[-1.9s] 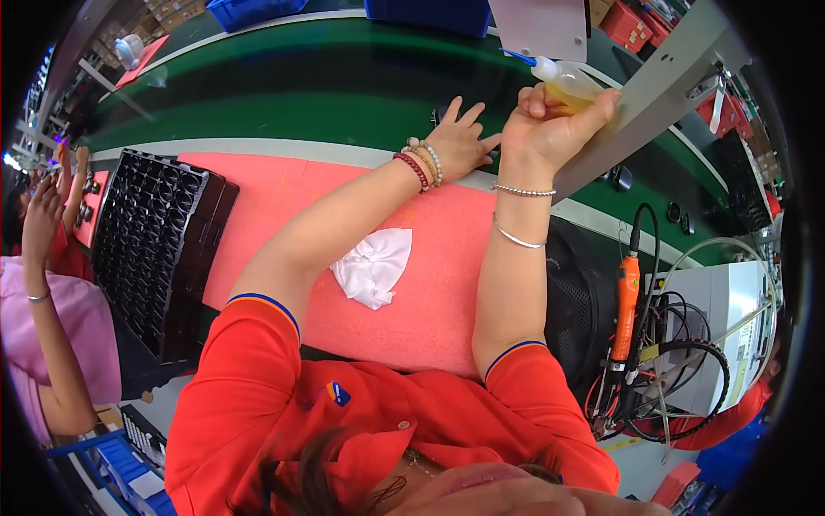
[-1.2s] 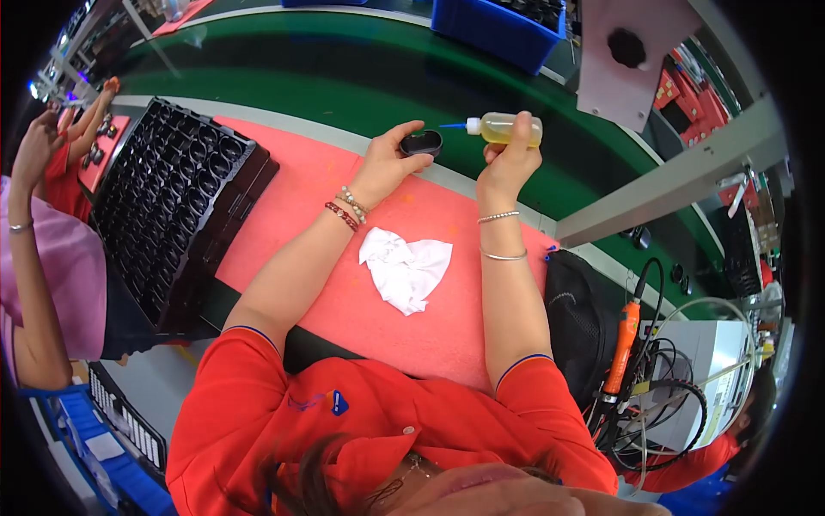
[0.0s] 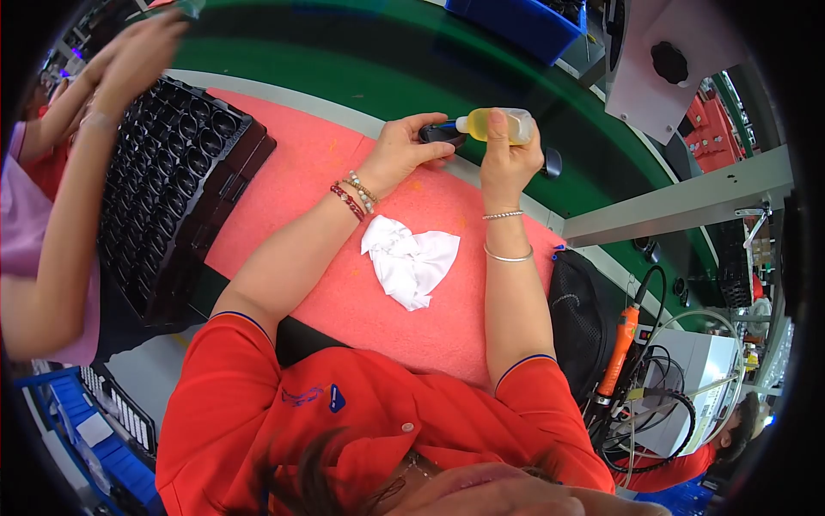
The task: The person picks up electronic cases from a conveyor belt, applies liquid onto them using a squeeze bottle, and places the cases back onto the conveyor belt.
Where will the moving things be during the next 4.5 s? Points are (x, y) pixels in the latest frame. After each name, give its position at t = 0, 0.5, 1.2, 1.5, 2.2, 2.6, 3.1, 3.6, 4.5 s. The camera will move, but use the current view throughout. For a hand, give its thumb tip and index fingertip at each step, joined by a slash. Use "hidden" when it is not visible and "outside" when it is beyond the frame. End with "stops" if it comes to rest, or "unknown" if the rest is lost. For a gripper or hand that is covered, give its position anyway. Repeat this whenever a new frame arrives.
squeeze bottle of yellow liquid with blue nozzle: (496, 125) (505, 125) (543, 124) (540, 129) (555, 129) (569, 132) (560, 133) (505, 123) (471, 125)
dark oval case shell: (441, 134) (442, 134) (475, 147) hidden hidden hidden (596, 193) stops
dark oval case shell: hidden hidden (301, 53) (301, 53) hidden hidden (370, 55) (446, 134) (435, 134)
left hand: (448, 147)/(446, 120) (449, 148)/(446, 120) (475, 162)/(470, 136) (545, 176)/(553, 150) (303, 39)/(294, 29) (298, 48)/(295, 47) (343, 44)/(350, 42) (433, 150)/(430, 116) (436, 148)/(431, 123)
right hand: (493, 111)/(496, 116) (501, 110)/(506, 114) (544, 111)/(544, 112) (529, 117)/(541, 115) (551, 118)/(553, 112) (570, 121)/(567, 114) (564, 123)/(557, 115) (517, 106)/(505, 115) (462, 114)/(471, 118)

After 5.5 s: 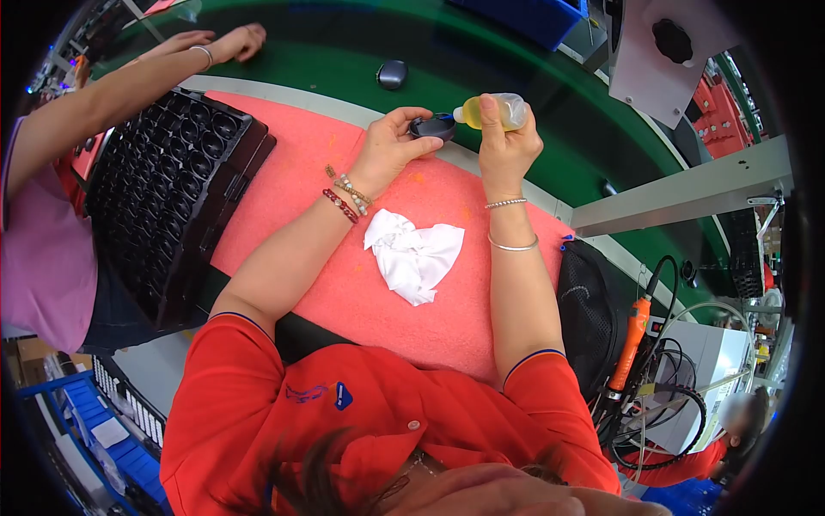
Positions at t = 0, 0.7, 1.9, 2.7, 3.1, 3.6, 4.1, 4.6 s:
squeeze bottle of yellow liquid with blue nozzle: (492, 112) (541, 117) (530, 121) stops
dark oval case shell: (433, 128) (391, 69) (436, 67) stops
left hand: (436, 141)/(430, 114) (393, 78)/(377, 62) (412, 124)/(419, 114) (416, 133)/(424, 120) (416, 132)/(424, 119) unknown
right hand: (482, 97)/(492, 103) (561, 104)/(540, 111) (553, 108)/(529, 119) (570, 124)/(530, 119) (568, 122)/(529, 118) (569, 121)/(529, 120) (569, 119)/(530, 119) (565, 117)/(527, 118)

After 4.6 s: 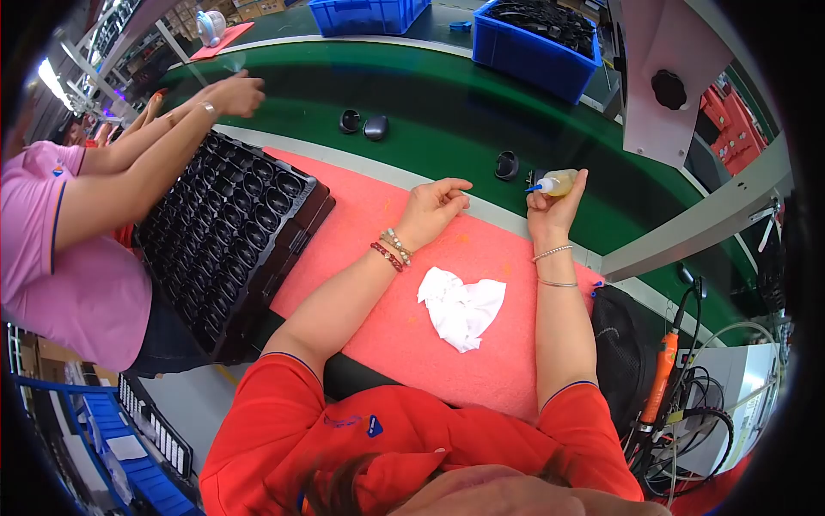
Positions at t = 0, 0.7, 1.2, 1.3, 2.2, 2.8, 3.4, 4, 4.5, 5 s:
squeeze bottle of yellow liquid with blue nozzle: (558, 183) (557, 183) (556, 182) (555, 183) (555, 182) (558, 182) (558, 181) (555, 180) (554, 172) (512, 180)
dark oval case shell: (349, 121) (349, 121) (349, 121) (349, 121) (349, 121) (349, 121) (439, 130) (459, 168) (478, 206) (467, 201)
left hand: (462, 199)/(468, 186) (461, 199)/(467, 186) (461, 198)/(467, 186) (461, 198)/(467, 186) (461, 198)/(467, 186) (391, 151)/(388, 141) (424, 129)/(411, 123) (423, 143)/(415, 139) (438, 169)/(445, 165) (475, 204)/(469, 176)
right hand: (588, 172)/(555, 177) (585, 170)/(556, 176) (583, 168)/(558, 176) (584, 168)/(558, 176) (582, 167)/(556, 176) (583, 168)/(556, 177) (587, 168)/(558, 176) (582, 167)/(557, 168) (575, 160)/(549, 168) (511, 166)/(510, 173)

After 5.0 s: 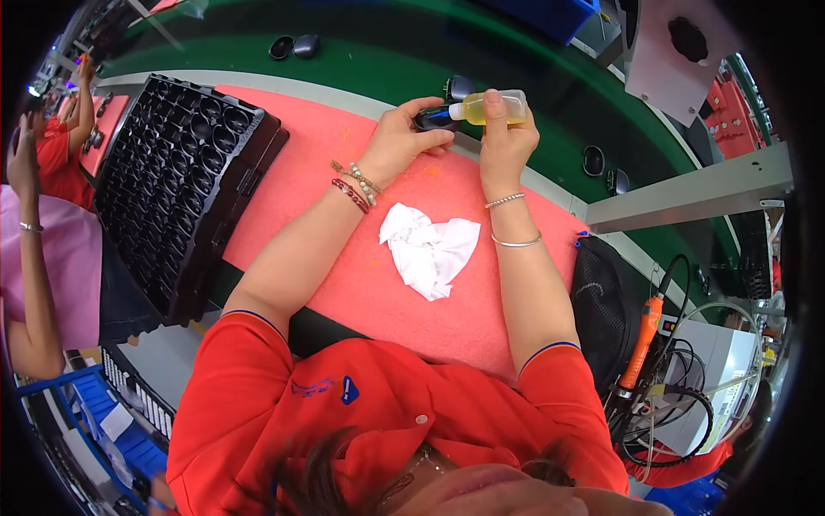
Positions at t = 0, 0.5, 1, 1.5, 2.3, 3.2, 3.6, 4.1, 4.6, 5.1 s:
squeeze bottle of yellow liquid with blue nozzle: (492, 108) (484, 108) (502, 107) (504, 106) (567, 107) (573, 109) (560, 104) (554, 102) (533, 101) (458, 129)
dark oval case shell: (433, 119) (432, 119) (437, 119) (440, 121) (496, 103) (525, 131) stops
dark oval case shell: (281, 48) (281, 48) (281, 48) (281, 48) (281, 48) (344, 42) (431, 122) (447, 167) (407, 157) (221, 212)
left hand: (448, 134)/(442, 104) (448, 133)/(444, 107) (449, 133)/(444, 106) (449, 135)/(444, 106) (489, 115)/(477, 87) (331, 35)/(327, 35) (399, 79)/(406, 82) (432, 144)/(430, 121) (408, 166)/(408, 126) (406, 161)/(409, 130)
right hand: (493, 93)/(490, 102) (480, 94)/(483, 98) (499, 91)/(503, 95) (496, 91)/(503, 95) (582, 94)/(566, 98) (586, 95)/(571, 98) (577, 90)/(558, 94) (571, 87)/(551, 93) (548, 85)/(531, 92) (452, 115)/(459, 117)

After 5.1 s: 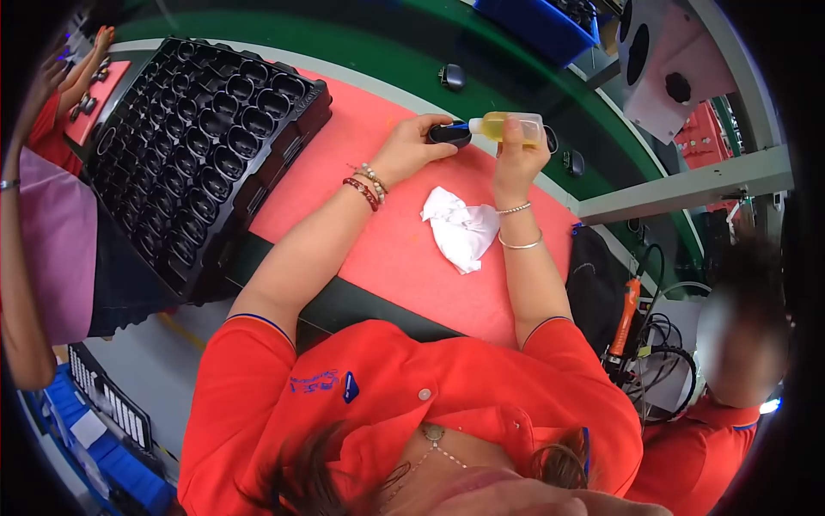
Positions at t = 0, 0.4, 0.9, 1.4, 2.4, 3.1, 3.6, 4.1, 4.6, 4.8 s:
squeeze bottle of yellow liquid with blue nozzle: (509, 128) (494, 129) (490, 128) (514, 125) hidden (624, 155) (600, 147) (574, 139) (563, 142) (555, 142)
dark oval case shell: (449, 134) (448, 131) (446, 134) (451, 135) hidden hidden hidden (486, 121) stops
left hand: (453, 148)/(453, 123) (453, 146)/(451, 124) (453, 147)/(451, 124) (454, 147)/(451, 124) (734, 327)/(742, 309) (750, 373)/(751, 344) (727, 372)/(747, 317) (472, 102)/(482, 108) (442, 110)/(448, 119) (447, 114)/(451, 121)
right hand: (511, 116)/(507, 119) (489, 119)/(492, 119) (482, 120)/(488, 120) (508, 115)/(512, 115) (584, 118)/(591, 119) (611, 172)/(601, 165) (590, 131)/(573, 125) (591, 127)/(571, 131) (584, 137)/(560, 138) (578, 136)/(558, 143)

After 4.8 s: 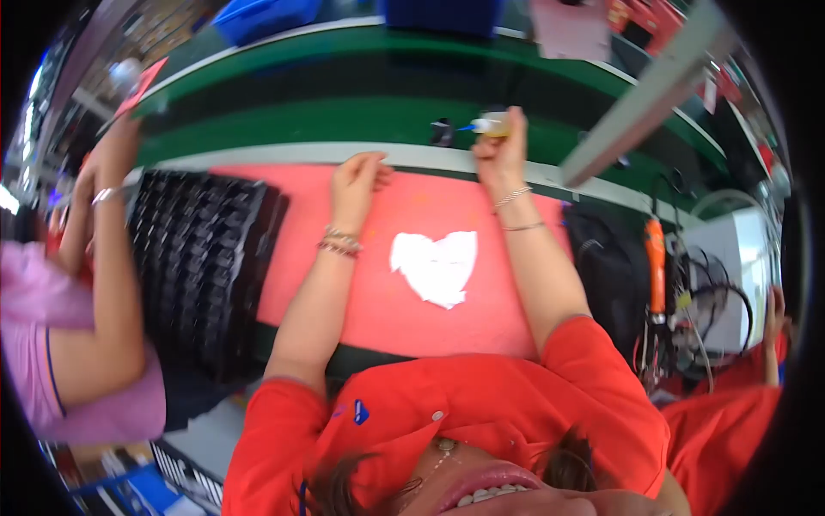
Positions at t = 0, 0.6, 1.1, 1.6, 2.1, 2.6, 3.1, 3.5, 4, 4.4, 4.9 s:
squeeze bottle of yellow liquid with blue nozzle: (495, 125) (501, 126) (503, 126) (501, 126) (489, 126) (467, 132) (468, 131) (467, 131) (475, 129) stops
left hand: (374, 155)/(385, 158) (389, 152)/(402, 148) (690, 341)/(625, 418) (357, 153)/(368, 160) (389, 167)/(389, 172) stops
right hand: (515, 106)/(499, 125) (519, 110)/(498, 127) (522, 111)/(499, 129) (522, 109)/(498, 126) (504, 107)/(485, 125) (479, 113)/(459, 130) (484, 113)/(464, 130) (485, 113)/(461, 133) (490, 112)/(468, 137) (495, 112)/(470, 134) (504, 112)/(473, 134)

